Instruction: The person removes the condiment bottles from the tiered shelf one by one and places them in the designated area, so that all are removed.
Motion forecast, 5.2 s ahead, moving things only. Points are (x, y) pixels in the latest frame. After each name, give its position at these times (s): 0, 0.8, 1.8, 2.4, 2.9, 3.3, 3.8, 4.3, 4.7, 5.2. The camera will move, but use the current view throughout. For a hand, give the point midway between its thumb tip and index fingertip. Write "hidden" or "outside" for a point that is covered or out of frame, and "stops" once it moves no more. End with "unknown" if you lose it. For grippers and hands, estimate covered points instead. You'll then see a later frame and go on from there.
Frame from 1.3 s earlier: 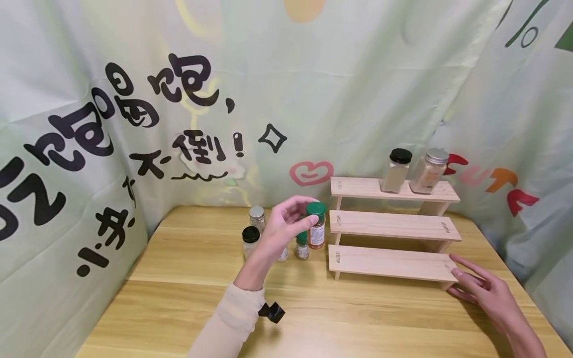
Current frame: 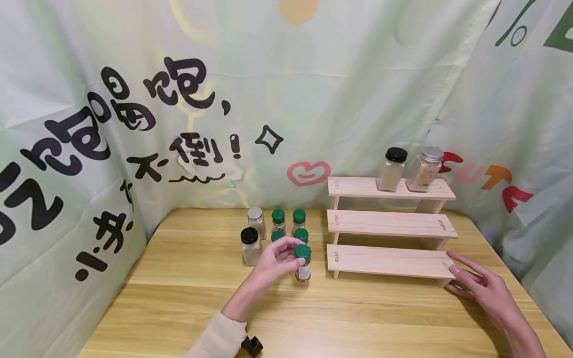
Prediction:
left hand: (308, 255) (309, 264) (312, 259) (329, 236) (349, 216) (360, 201) (375, 187) (383, 170) (388, 162) (397, 157)

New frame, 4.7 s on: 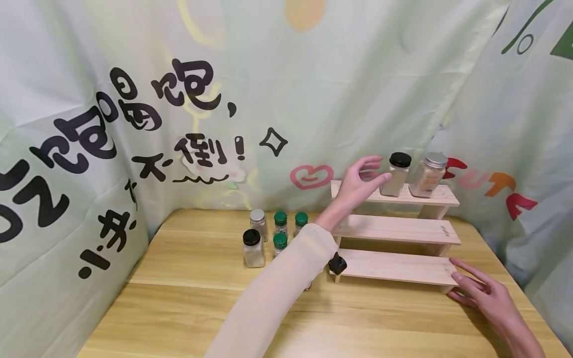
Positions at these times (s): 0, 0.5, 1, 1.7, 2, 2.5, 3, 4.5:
black-lidded glass spice jar: (396, 174) (396, 174) (395, 175) (391, 173) (384, 175) (378, 183) (372, 196) (329, 227)
left hand: (392, 166) (401, 162) (410, 158) (405, 157) (399, 159) (391, 166) (384, 180) (337, 212)

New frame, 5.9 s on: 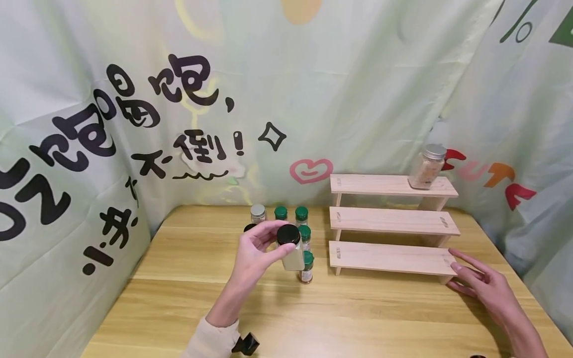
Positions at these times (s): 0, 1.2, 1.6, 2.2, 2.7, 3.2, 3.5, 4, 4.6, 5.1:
black-lidded glass spice jar: (291, 248) (278, 260) stops
left hand: (295, 237) (282, 252) (285, 256) (285, 258) (286, 258) (289, 251) (296, 249) (320, 243) (345, 230) (366, 215)

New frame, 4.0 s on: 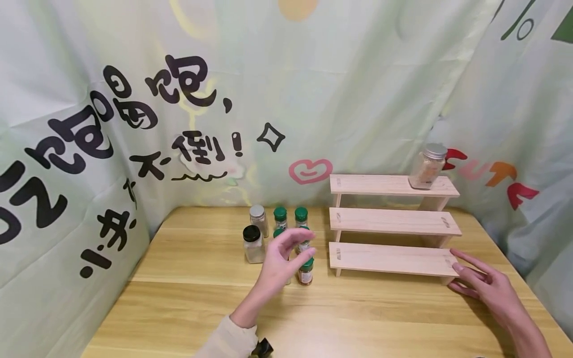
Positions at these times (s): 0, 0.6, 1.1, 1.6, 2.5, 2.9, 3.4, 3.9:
left hand: (319, 244) (344, 231) (366, 216) (381, 202) (408, 184) (412, 172) (424, 164) (434, 157)

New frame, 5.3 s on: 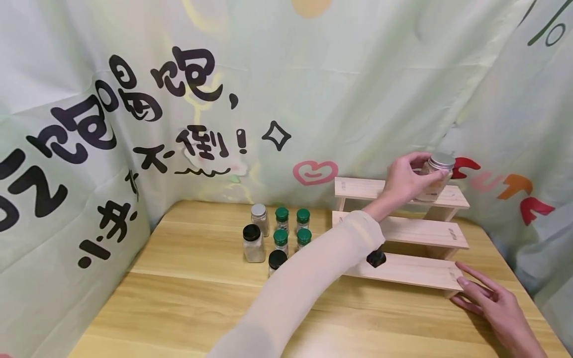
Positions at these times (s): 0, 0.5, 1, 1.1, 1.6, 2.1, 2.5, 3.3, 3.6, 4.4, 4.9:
silver-lidded glass jar with pinkish contents: (433, 178) (421, 179) (416, 186) (413, 187) (387, 197) (363, 204) (348, 212) (315, 226) (302, 234) (266, 243) (252, 249)
left hand: (448, 166) (434, 167) (428, 172) (425, 173) (398, 181) (373, 190) (359, 198) (323, 213) (308, 221) (269, 234) (254, 244)

